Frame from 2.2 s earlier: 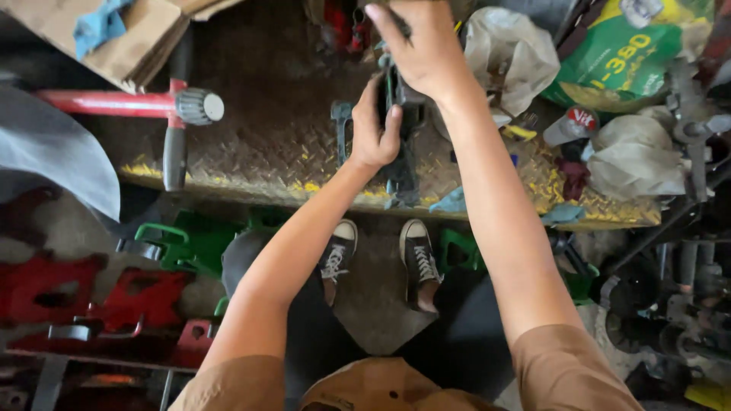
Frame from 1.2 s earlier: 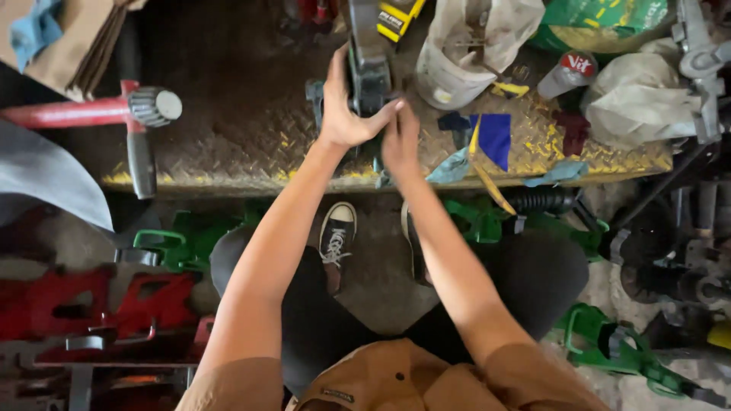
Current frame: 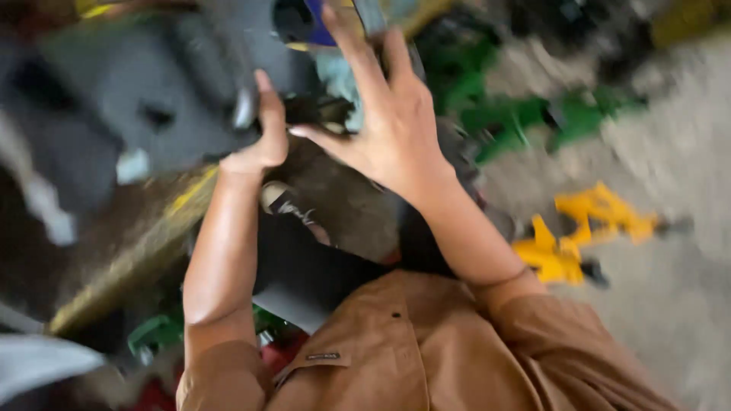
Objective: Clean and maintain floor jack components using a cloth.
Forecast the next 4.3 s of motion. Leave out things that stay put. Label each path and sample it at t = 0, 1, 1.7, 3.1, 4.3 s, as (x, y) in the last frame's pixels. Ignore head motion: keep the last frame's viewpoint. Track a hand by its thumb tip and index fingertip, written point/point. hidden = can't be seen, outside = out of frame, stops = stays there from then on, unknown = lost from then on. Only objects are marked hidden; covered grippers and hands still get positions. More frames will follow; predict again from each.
black jack stand: (171, 97) (694, 250) (631, 202) (558, 215) hidden
light blue wiping cloth: (340, 74) hidden hidden hidden (190, 214)
left hand: (261, 103)/(255, 85) (641, 277)/(678, 221) (602, 233)/(614, 194) (550, 262)/(557, 246) outside
right hand: (306, 130)/(342, 31) (611, 254)/(650, 235) (584, 220)/(630, 201) (525, 251)/(519, 240) (191, 232)/(179, 203)

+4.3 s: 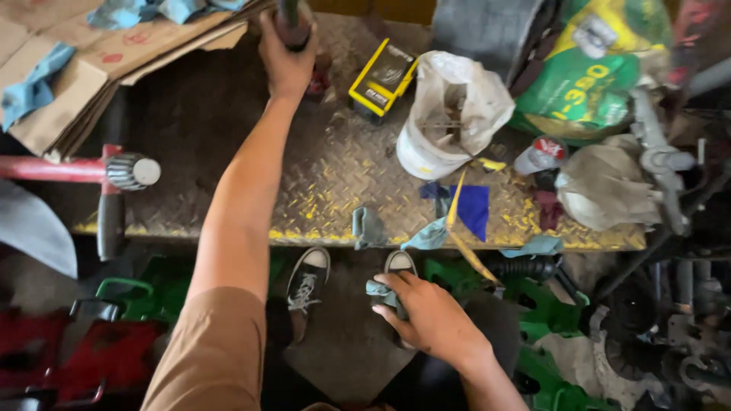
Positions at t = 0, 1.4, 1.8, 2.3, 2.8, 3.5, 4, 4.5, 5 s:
light blue wiping cloth: (385, 296) (295, 188) (294, 148) (287, 146) (305, 181) (300, 174) (302, 165) (281, 174) (320, 154)
red bottle jack: (304, 57) (278, 191) (283, 175) (282, 174) (287, 223) (280, 241) (285, 235) stops
left hand: (317, 35)/(274, 10) (271, 151)/(264, 148) (265, 128)/(260, 131) (252, 125)/(249, 126) (242, 195)/(269, 219) (227, 296)/(258, 303) (253, 295)/(268, 302) (294, 294)/(293, 298) (247, 290)/(262, 295)
right hand: (378, 313)/(379, 278) (296, 215)/(300, 190) (298, 165)/(301, 138) (305, 164)/(300, 134) (325, 192)/(307, 168) (301, 182)/(295, 174) (321, 174)/(310, 166) (290, 170)/(281, 162) (319, 160)/(323, 150)

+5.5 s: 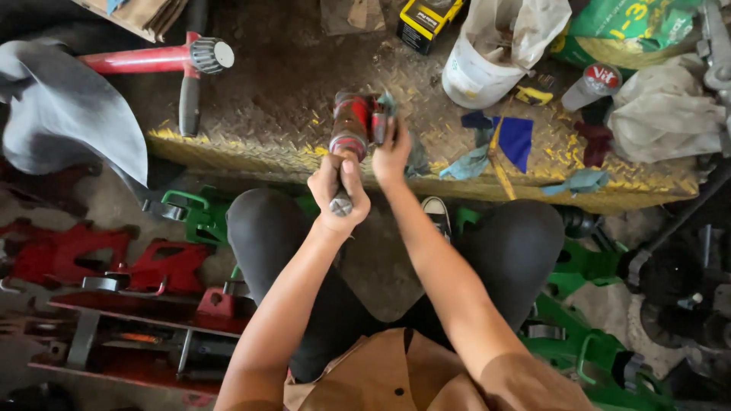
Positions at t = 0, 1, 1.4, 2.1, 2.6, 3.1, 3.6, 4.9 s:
light blue wiping cloth: (387, 108) (396, 105) (361, 113) (363, 93) (349, 100) (331, 107) (335, 25) (366, 51)
red bottle jack: (352, 126) (356, 81) (343, 66) (346, 94) (350, 89) (356, 78) (357, 92) (386, 109)
left hand: (345, 159)/(347, 166) outside/(363, 3) outside (365, 17)/(351, 42) (378, 19)/(362, 36) (322, 11)/(366, 29) (335, 29)/(375, 42) (364, 51)/(376, 70)
right hand: (391, 120)/(388, 113) (387, 103)/(398, 94) (348, 129)/(358, 108) (356, 106)/(367, 79) (354, 121)/(340, 110) (360, 117)/(333, 101) (364, 43)/(333, 19) (380, 86)/(374, 57)

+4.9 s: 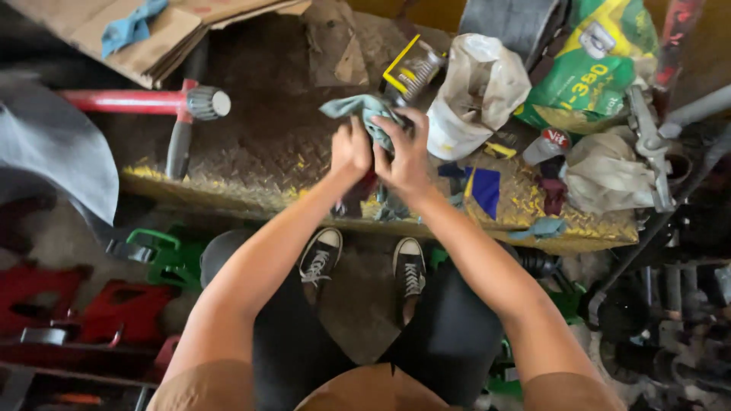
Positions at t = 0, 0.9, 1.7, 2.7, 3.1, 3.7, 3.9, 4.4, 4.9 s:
light blue wiping cloth: (365, 114) (410, 125) (416, 233) (427, 86) (429, 205) (390, 202) (406, 212) (475, 155) (457, 237)
red bottle jack: (371, 160) (423, 231) (430, 212) (427, 217) (406, 196) (383, 162) (386, 167) (402, 172) (378, 183)
left hand: (355, 112)/(363, 127) (413, 171)/(423, 167) (389, 162)/(440, 177) (378, 158)/(434, 170) (390, 144)/(406, 156) (286, 126)/(346, 126) (275, 130)/(350, 121) (343, 126)/(370, 125) (324, 130)/(353, 118)
right hand: (375, 142)/(374, 120) (422, 141)/(425, 121) (443, 255)/(423, 241) (446, 105)/(427, 85) (427, 235)/(427, 209) (403, 211)/(396, 201) (455, 193)/(421, 175) (490, 186)/(483, 169) (462, 234)/(471, 224)

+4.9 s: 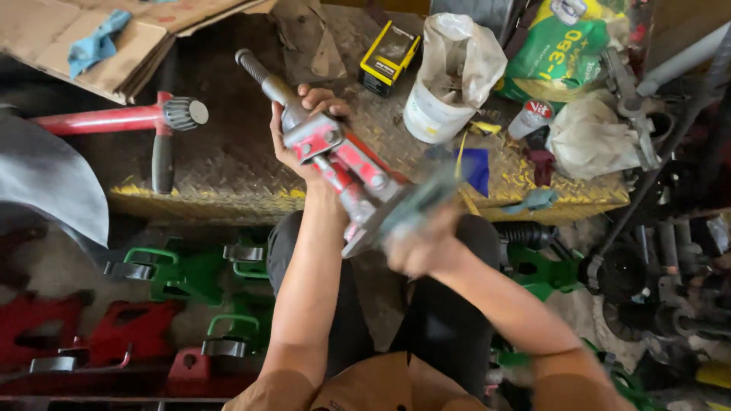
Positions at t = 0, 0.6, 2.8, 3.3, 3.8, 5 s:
light blue wiping cloth: (423, 203) (378, 218) (421, 192) (462, 197) (527, 299) (526, 384)
green jack stand base: (570, 352) (570, 352) (570, 352) (570, 352) (570, 352) (535, 363)
dark steel ratchet post with saddle: (596, 358) (596, 358) (596, 358) (596, 358) (596, 358) (591, 382)
right hand: (427, 200)/(434, 188) (353, 259)/(345, 261) (407, 194)/(413, 188) (449, 197)/(454, 190) (534, 296)/(541, 303) (557, 368)/(565, 387)

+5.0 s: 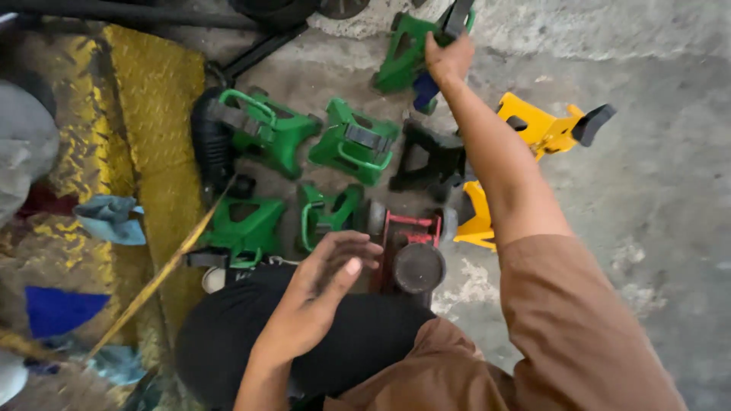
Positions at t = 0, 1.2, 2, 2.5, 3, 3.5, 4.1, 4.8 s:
light blue wiping cloth: (426, 89) hidden hidden outside outside outside outside outside
green jack stand base: (411, 55) hidden outside outside outside outside outside outside
dark steel ratchet post with saddle: (457, 18) hidden hidden outside outside outside outside outside
left hand: (355, 265)/(366, 245) (355, 406)/(35, 396) outside outside outside outside outside outside
right hand: (428, 35)/(452, 33) outside/(243, 320) outside outside outside outside outside unknown

